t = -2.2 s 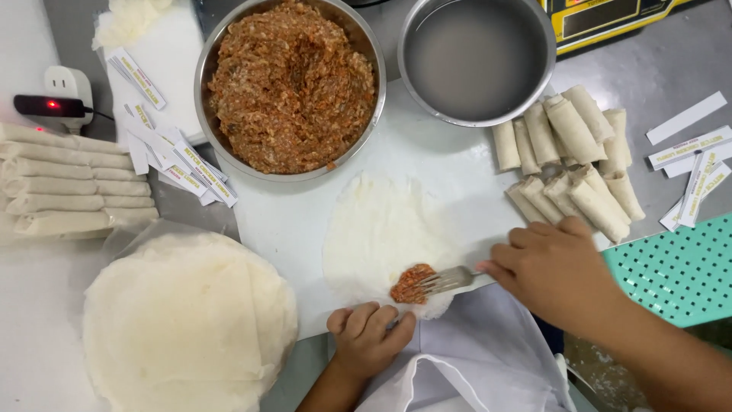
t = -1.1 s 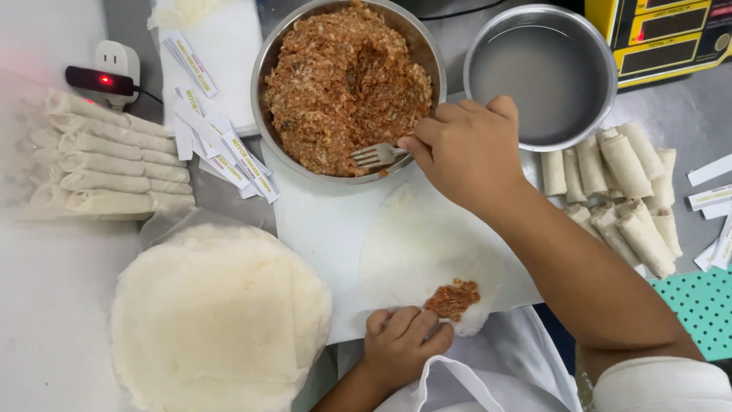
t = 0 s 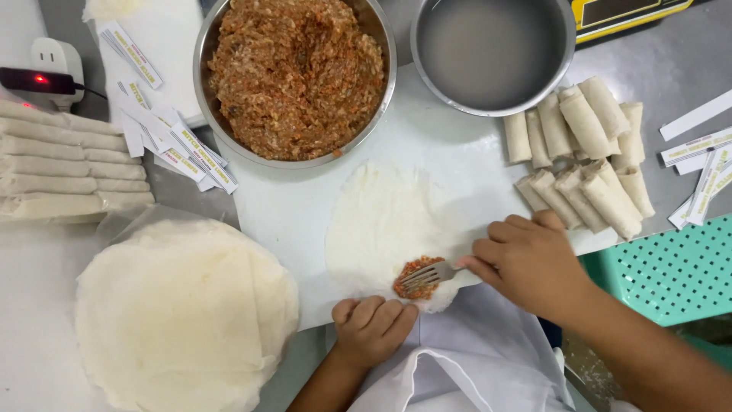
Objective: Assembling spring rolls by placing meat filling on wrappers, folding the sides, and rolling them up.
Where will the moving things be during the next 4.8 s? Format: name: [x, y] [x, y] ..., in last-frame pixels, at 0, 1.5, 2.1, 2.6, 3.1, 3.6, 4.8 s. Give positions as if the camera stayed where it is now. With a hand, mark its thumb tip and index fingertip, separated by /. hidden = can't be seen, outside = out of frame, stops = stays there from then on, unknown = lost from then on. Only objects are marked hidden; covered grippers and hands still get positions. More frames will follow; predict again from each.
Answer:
metal fork: [441, 271] [374, 124] stops
thin spring roll wrapper: [391, 236] [389, 214] [391, 236] [389, 236] [389, 235] [389, 234] [388, 219]
left hand: [404, 304]/[408, 311] [375, 262]/[381, 273] [392, 299]/[398, 313] [394, 295]/[398, 310] [389, 296]/[397, 314] [392, 296]/[398, 310] [411, 271]/[402, 251]
right hand: [460, 262]/[493, 267] [456, 213]/[431, 207] [480, 250]/[438, 253] [465, 256]/[424, 257] [464, 274]/[422, 267] [475, 253]/[422, 236] [421, 270]/[414, 252]

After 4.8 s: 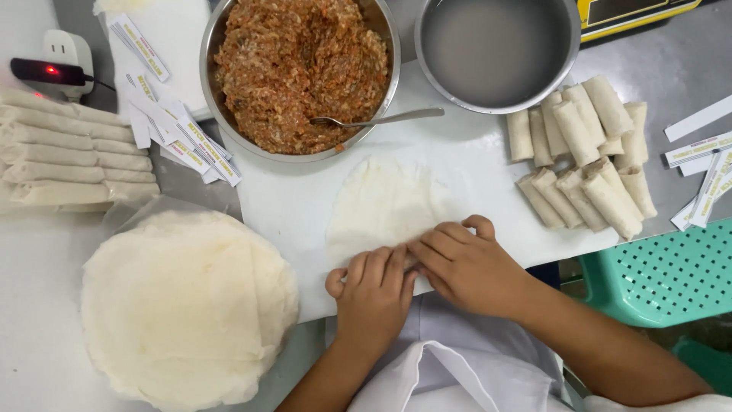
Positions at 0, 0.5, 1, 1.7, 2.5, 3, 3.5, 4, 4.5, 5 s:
thin spring roll wrapper: [389, 215] [386, 214] [386, 215] [386, 215] [389, 218] [410, 206] [396, 203] [388, 199] [396, 211] [401, 225]
left hand: [410, 267]/[402, 248] [411, 274]/[402, 261] [375, 274]/[374, 256] [366, 275]/[374, 255] [347, 277]/[361, 266] [410, 259]/[428, 245] [411, 261]/[409, 262] [399, 259]/[407, 257] [401, 261]/[402, 264] [400, 261]/[398, 265]
right hand: [421, 267]/[414, 249] [424, 267]/[417, 251] [449, 247]/[438, 234] [477, 254]/[439, 226] [476, 248]/[463, 238] [473, 241]/[458, 244] [429, 258]/[420, 260] [409, 239]/[391, 196] [403, 194]/[389, 152] [380, 217]/[353, 182]

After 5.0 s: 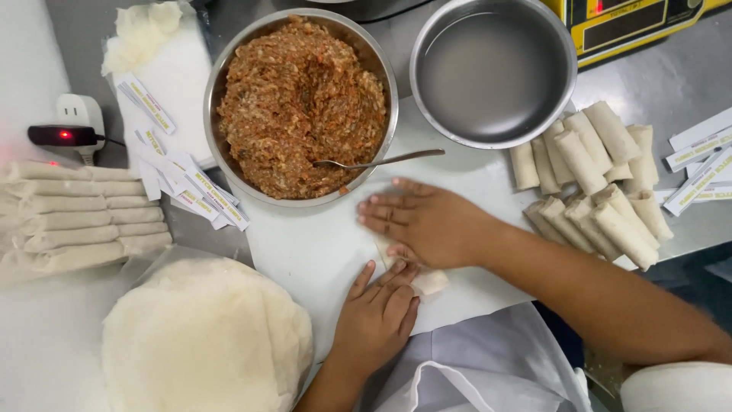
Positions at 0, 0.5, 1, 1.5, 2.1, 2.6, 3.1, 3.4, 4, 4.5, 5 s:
thin spring roll wrapper: [409, 259] [407, 250] [399, 237] [396, 226] [390, 222] [385, 220] [379, 215] [379, 210] [372, 194] [376, 201] [377, 187]
left hand: [411, 296]/[409, 300] [414, 298]/[415, 286] [394, 266]/[402, 258] [394, 266]/[394, 244] [387, 253]/[388, 232] [379, 231]/[382, 225] [372, 225]/[369, 211] [366, 214]/[359, 201] [366, 215]/[360, 185] [369, 217]/[365, 192] [384, 219]/[360, 184]
right hand: [388, 252]/[359, 218] [437, 305]/[421, 279] [422, 262]/[420, 263] [431, 241]/[415, 248] [408, 231]/[405, 224] [400, 225]/[407, 219] [401, 216]/[395, 207] [396, 202]/[389, 203] [388, 188]/[372, 176] [390, 207]/[374, 186] [394, 197]/[378, 163]

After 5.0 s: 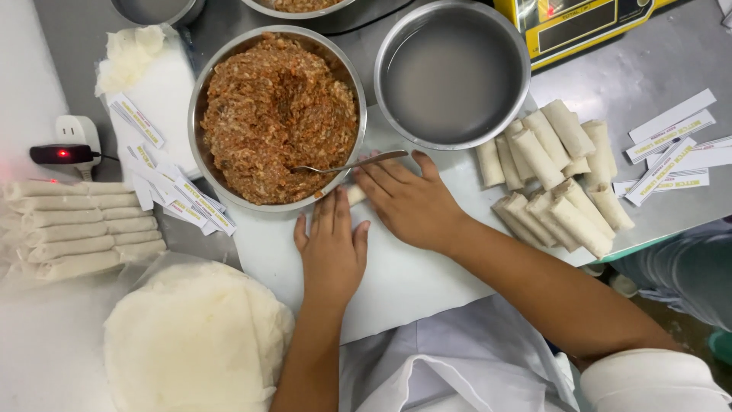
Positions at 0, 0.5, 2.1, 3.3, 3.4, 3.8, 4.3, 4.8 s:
thin spring roll wrapper: [355, 193] [355, 190] hidden [555, 151] stops
thin spring roll wrapper: hidden hidden outside outside outside [379, 355] [369, 293] [368, 299]
left hand: [365, 223]/[341, 190] [370, 214]/[342, 183] outside/[233, 409] [421, 362]/[398, 355] [420, 363]/[399, 351] [350, 312]/[364, 282] [357, 352]/[371, 323] [342, 262]/[336, 263]
right hand: [373, 202]/[355, 171] [375, 195]/[359, 168] [475, 210]/[478, 167] [447, 386]/[455, 364] [450, 353]/[453, 336] [489, 262]/[461, 230] [472, 317]/[441, 308] [380, 231]/[367, 198]

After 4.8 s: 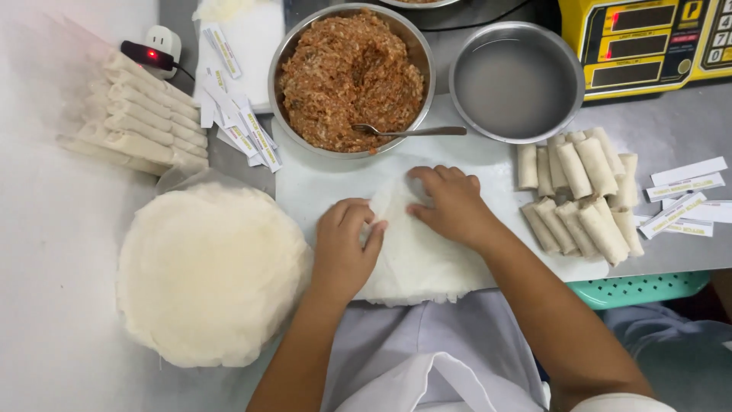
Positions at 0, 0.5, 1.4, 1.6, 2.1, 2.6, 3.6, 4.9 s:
metal fork: [407, 133] [407, 133] [407, 133] [407, 133] [407, 133] [407, 133] [404, 130] [459, 279]
thin spring roll wrapper: [414, 243] [431, 233] [422, 224] stops
left hand: [381, 219]/[374, 220] [372, 231]/[359, 232] [412, 298]/[438, 283] [414, 297]/[438, 283] [410, 255]/[379, 202] [408, 255]/[381, 202] [404, 259]/[386, 213] [408, 304]/[415, 307]
right hand: [415, 209]/[411, 176] [481, 268]/[489, 255] [498, 131]/[508, 110] [494, 130]/[508, 114] [396, 220]/[390, 182] [424, 193]/[427, 158] [430, 124]/[436, 134] [487, 272]/[507, 273]

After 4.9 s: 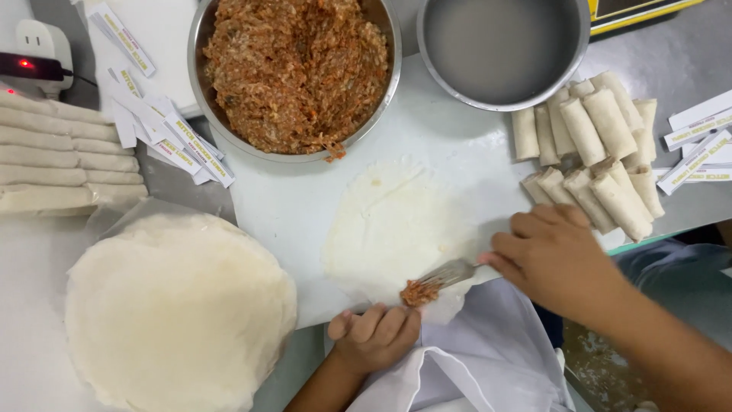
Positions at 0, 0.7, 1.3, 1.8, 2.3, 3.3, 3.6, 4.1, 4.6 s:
metal fork: [455, 272] [392, 161] [367, 121] [350, 118] [443, 271] [398, 140] [346, 131] [376, 114] [376, 114]
thin spring roll wrapper: [398, 238] [377, 238] [375, 239] [376, 238] [386, 234] [390, 247] [388, 250] [395, 225] [399, 233]
left hand: [403, 315]/[411, 317] [399, 313]/[404, 320] [400, 312]/[403, 320] [401, 313]/[403, 321] [407, 322]/[412, 317] [401, 304]/[407, 314] [387, 309]/[402, 316] [406, 275]/[398, 255] [411, 284]/[410, 281]
right hand: [485, 261]/[507, 257] [418, 138]/[451, 148] [394, 95]/[422, 109] [369, 89]/[395, 110] [467, 253]/[492, 253] [488, 149]/[455, 146] [394, 135]/[356, 117] [434, 269]/[414, 248] [432, 284]/[426, 278]

